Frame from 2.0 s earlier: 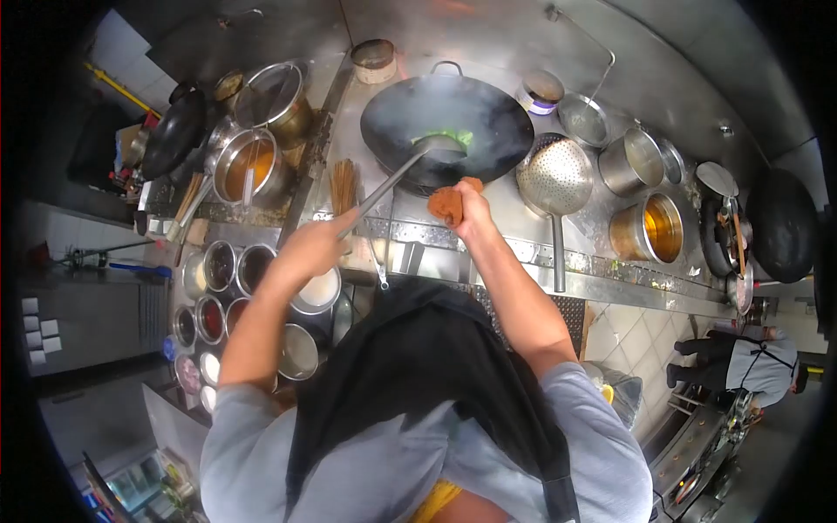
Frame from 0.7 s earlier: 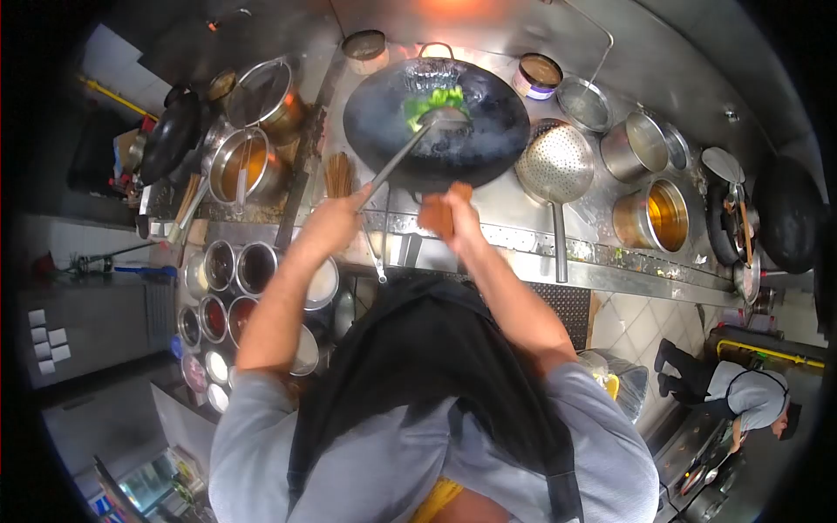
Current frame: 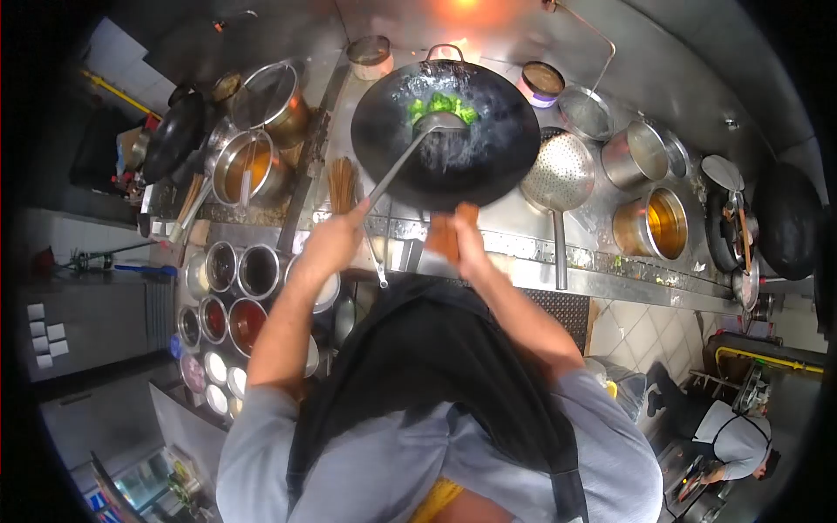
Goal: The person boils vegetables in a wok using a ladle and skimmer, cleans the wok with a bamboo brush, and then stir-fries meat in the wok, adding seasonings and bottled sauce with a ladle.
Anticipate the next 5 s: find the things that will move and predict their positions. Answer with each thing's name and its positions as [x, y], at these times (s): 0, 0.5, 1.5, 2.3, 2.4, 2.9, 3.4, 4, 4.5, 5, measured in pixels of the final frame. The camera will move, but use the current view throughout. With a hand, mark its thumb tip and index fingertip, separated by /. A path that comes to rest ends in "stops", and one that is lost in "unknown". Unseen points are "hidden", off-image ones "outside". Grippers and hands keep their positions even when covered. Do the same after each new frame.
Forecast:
black wok: [445, 133] [445, 130] [448, 140] [462, 162] [462, 163] [466, 138] [465, 114] [443, 129] [442, 119] [443, 117]
long steel ladle with wooden handle: [399, 163] [400, 172] [357, 186] [436, 215] [430, 212] [398, 356] outside outside [396, 177] [601, 145]
orange cloth: [447, 231] [448, 218] [465, 221] [474, 276] [475, 277] [504, 235] [494, 196] [482, 196] [489, 218] [604, 377]
green broccoli pieces: [442, 109] [444, 122] [458, 144] [482, 152] [477, 142] [339, 240] outside outside hidden hidden
left hand: [357, 236]/[363, 203] [355, 246]/[362, 209] [312, 257]/[315, 223] [405, 250]/[414, 242] [401, 253]/[411, 239] [421, 407]/[404, 354] outside outside [427, 284]/[396, 253] [606, 163]/[605, 161]
right hand: [451, 219]/[440, 215] [454, 212]/[445, 208] [470, 203]/[460, 202] [476, 255]/[467, 248] [478, 258]/[468, 250] [499, 222]/[486, 227] [490, 185]/[483, 189] [484, 186]/[479, 187] [493, 203]/[490, 197] [628, 365]/[625, 360]

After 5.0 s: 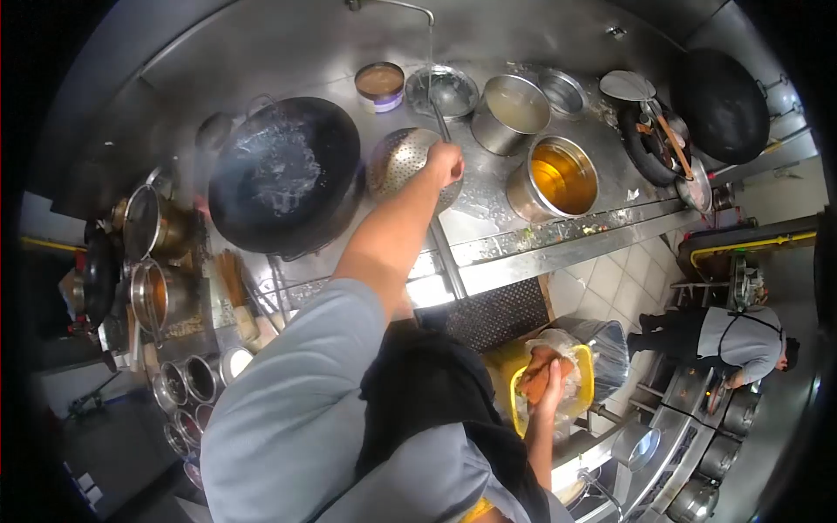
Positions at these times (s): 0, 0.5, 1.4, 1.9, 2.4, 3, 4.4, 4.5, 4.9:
long steel ladle with wooden handle: [442, 131] [374, 140] [257, 191] [459, 126] [373, 145] [178, 260] [234, 260] [236, 256] [239, 270]
orange cloth: [538, 374] [443, 303] [390, 299] stops
bamboo wok brush: [235, 290] [235, 290] [235, 290] [235, 290] [235, 290] [227, 273] [314, 183] [313, 159] [303, 167]
left hand: [455, 147]/[454, 146] [355, 174]/[356, 178] [277, 277]/[257, 241] [476, 140]/[475, 139] [359, 168]/[356, 174] [178, 322]/[181, 289] [236, 302]/[241, 287] [238, 302]/[238, 279] [236, 311]/[244, 300]
right hand: [555, 360]/[554, 352] [433, 299]/[442, 281] [463, 334]/[479, 320] [533, 386]/[542, 385] [468, 318]/[474, 306] [218, 324]/[219, 320] [295, 189]/[300, 167] [298, 184]/[299, 159] [304, 183]/[311, 159]

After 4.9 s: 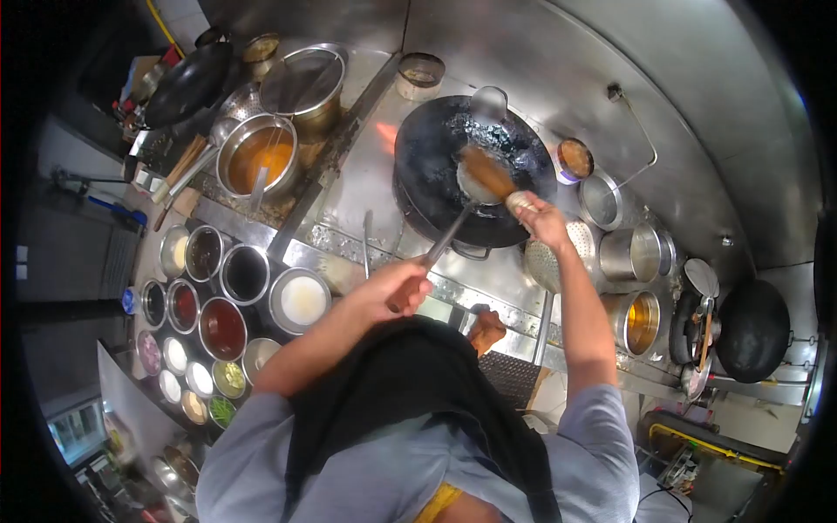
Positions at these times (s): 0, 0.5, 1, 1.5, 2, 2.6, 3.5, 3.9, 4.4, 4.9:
long steel ladle with wooden handle: [446, 238] [439, 235] [396, 193] [384, 196] [463, 207] [631, 343] stops
bamboo wok brush: [496, 179] [493, 183] [532, 128] [512, 207] [598, 280] [626, 408] [490, 141] [503, 157] [518, 193] [529, 219]
left hand: [423, 273]/[428, 266] [406, 267]/[416, 265] [337, 234]/[346, 217] [307, 210]/[301, 210] [402, 278]/[398, 274] [603, 363]/[610, 349] [476, 173]/[479, 157] [493, 181]/[493, 168] [501, 212]/[504, 192] [500, 234]/[513, 211]
right hand: [522, 209]/[533, 193] [508, 207]/[513, 188] [540, 177]/[554, 156] [529, 220]/[538, 204] [586, 330]/[596, 320] [602, 438]/[610, 433] [456, 255]/[464, 252] [465, 255]/[470, 256] stops

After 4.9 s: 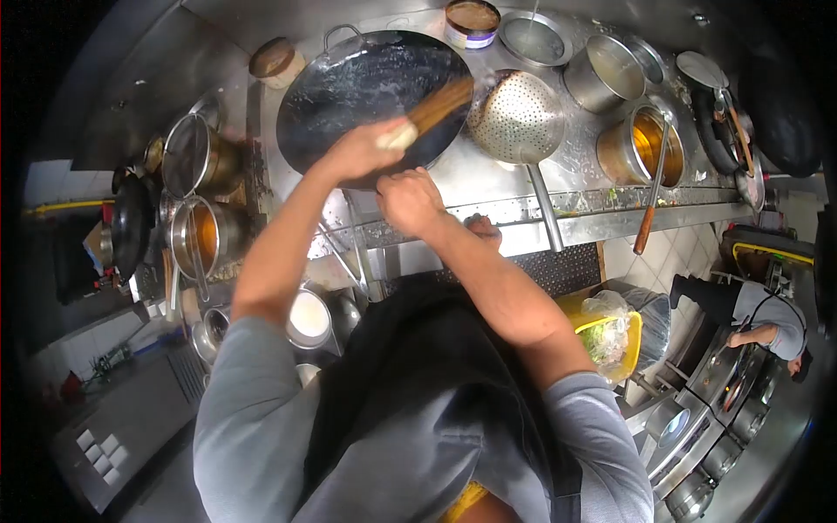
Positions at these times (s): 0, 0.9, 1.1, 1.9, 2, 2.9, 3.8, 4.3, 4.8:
bamboo wok brush: [429, 112] [376, 89] [350, 151] [395, 104] [396, 128] [310, 226] stops
left hand: [397, 153]/[400, 119] [364, 118]/[362, 99] [326, 170]/[339, 145] [383, 148]/[378, 121] [377, 173]/[378, 137] [330, 270]/[309, 251] [287, 247]/[293, 241] [542, 274]/[549, 277] [623, 391]/[623, 395]
right hand: [382, 199]/[390, 196] [381, 198]/[385, 195] [384, 196]/[386, 197] [374, 201]/[378, 200] [375, 200]/[378, 201] [386, 224]/[407, 231] [358, 211]/[366, 208] [565, 379]/[565, 376] [501, 498]/[500, 495]

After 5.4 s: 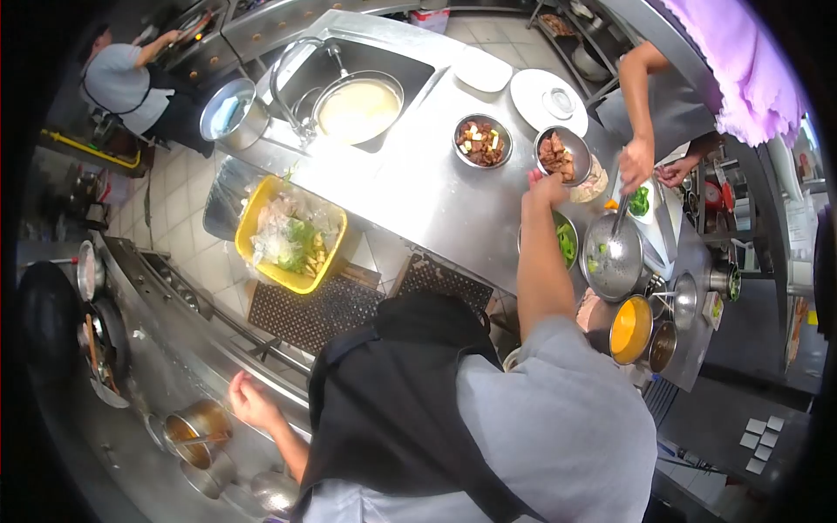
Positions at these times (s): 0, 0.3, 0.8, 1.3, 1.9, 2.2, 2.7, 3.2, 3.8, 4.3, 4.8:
long steel ladle with wooden handle: [203, 439] [203, 439] [194, 437] [224, 467] [235, 495] outside outside outside outside [556, 521] [570, 489]
small steel bowl: [561, 156] [443, 173] [318, 270] [283, 305] [269, 372] [281, 441] outside outside outside outside outside
brown meat pieces: [556, 157] [445, 180] [333, 263] [300, 292] [282, 350] [287, 416] outside outside stops
left hand: [241, 383]/[239, 374] [208, 427]/[203, 421] [208, 432]/[208, 451] [244, 471]/[239, 472] [252, 505]/[250, 500] outside outside outside outside [525, 515]/[544, 510] [549, 485]/[561, 479]
right hand: [555, 173]/[551, 173] [470, 199]/[469, 199] [346, 262]/[346, 262] [303, 288]/[304, 290] [278, 356]/[279, 358] [283, 429]/[282, 430] outside outside outside outside outside

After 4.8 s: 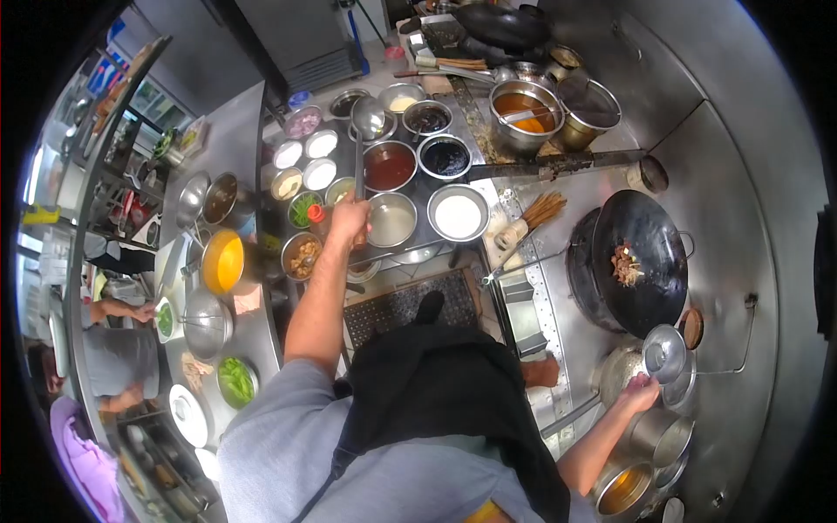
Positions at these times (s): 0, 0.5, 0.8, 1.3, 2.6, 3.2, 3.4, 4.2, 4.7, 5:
long steel ladle with wooden handle: [360, 170] [348, 157] [464, 170] [591, 219] [665, 454] [667, 464] [676, 445] [620, 237] [625, 271] [665, 343]
small steel bowl: [664, 353] [658, 348] [656, 355] [610, 433] hidden hidden hidden hidden hidden hidden
left hand: [366, 206]/[361, 189] [345, 200]/[344, 183] [421, 244]/[425, 210] [538, 242]/[562, 228] [646, 450]/[648, 447] [659, 459]/[659, 457] [665, 440]/[663, 437] [580, 252]/[593, 241] [591, 279]/[595, 272] [631, 352]/[642, 337]
right hand: [656, 376]/[655, 377] [651, 371]/[649, 372] [646, 379]/[646, 383] [586, 449]/[586, 449] [450, 483]/[448, 481] [437, 488]/[436, 485] [448, 486]/[448, 484] [469, 442]/[468, 440] [470, 461]/[466, 458] [487, 478]/[486, 474]

